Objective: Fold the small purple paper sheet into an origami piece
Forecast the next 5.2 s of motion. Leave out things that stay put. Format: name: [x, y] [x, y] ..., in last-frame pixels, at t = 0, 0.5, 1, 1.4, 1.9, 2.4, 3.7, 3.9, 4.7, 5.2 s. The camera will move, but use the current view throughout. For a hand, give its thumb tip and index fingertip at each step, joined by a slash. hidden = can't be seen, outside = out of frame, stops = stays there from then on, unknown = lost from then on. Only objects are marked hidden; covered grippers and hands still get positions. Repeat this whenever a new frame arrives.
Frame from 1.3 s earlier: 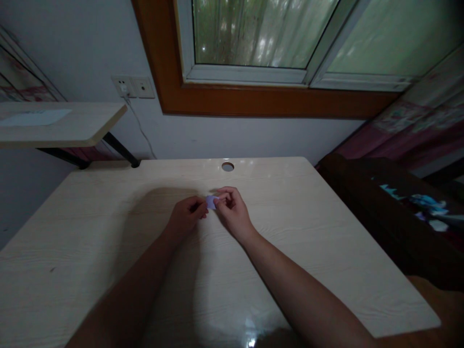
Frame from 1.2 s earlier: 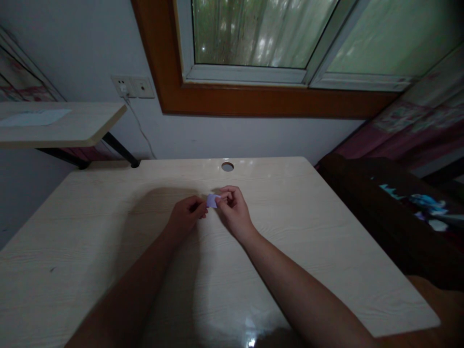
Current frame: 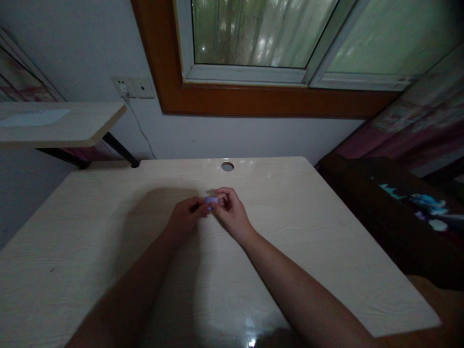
small folded purple paper: [211, 202] [212, 208] [213, 206] [210, 200] [209, 196] [208, 196] [205, 203] [204, 204] [199, 223] [206, 222]
left hand: [208, 205]/[208, 210] [210, 209]/[210, 215] [210, 207]/[210, 215] [206, 202]/[205, 206] [204, 201]/[203, 200] [203, 200]/[203, 202] [205, 204]/[202, 211] [205, 205]/[203, 211] [199, 222]/[195, 232] [202, 221]/[201, 228]
right hand: [212, 204]/[216, 193] [215, 203]/[218, 195] [217, 199]/[222, 192] [218, 196]/[220, 191] [215, 197]/[212, 193] [215, 196]/[215, 198] [211, 204]/[209, 206] [212, 204]/[210, 206] [209, 226]/[205, 227] [213, 222]/[209, 224]

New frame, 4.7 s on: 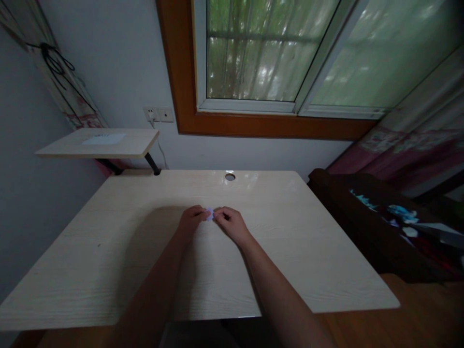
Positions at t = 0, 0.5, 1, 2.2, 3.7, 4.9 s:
left hand: [210, 213]/[206, 220] [212, 212]/[211, 219] [212, 213]/[211, 217] [211, 213]/[211, 209] [212, 215]/[211, 215] [216, 219]/[215, 217]
right hand: [217, 215]/[214, 217] [220, 213]/[217, 215] [221, 211]/[219, 213] [221, 217]/[218, 214] [221, 214]/[220, 215] [223, 211]/[222, 212]

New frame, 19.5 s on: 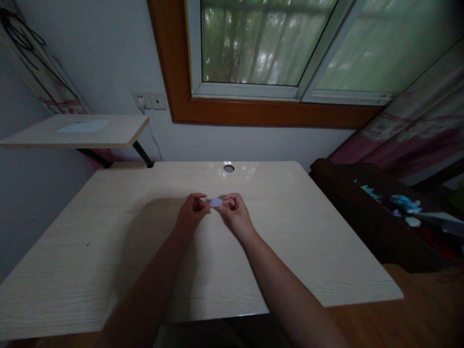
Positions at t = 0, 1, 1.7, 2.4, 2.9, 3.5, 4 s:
left hand: [211, 207]/[205, 197] [212, 207]/[207, 198] [215, 212]/[212, 201] [214, 209]/[213, 211] [210, 204]/[208, 208] [208, 205]/[215, 205] [203, 206]/[211, 201]

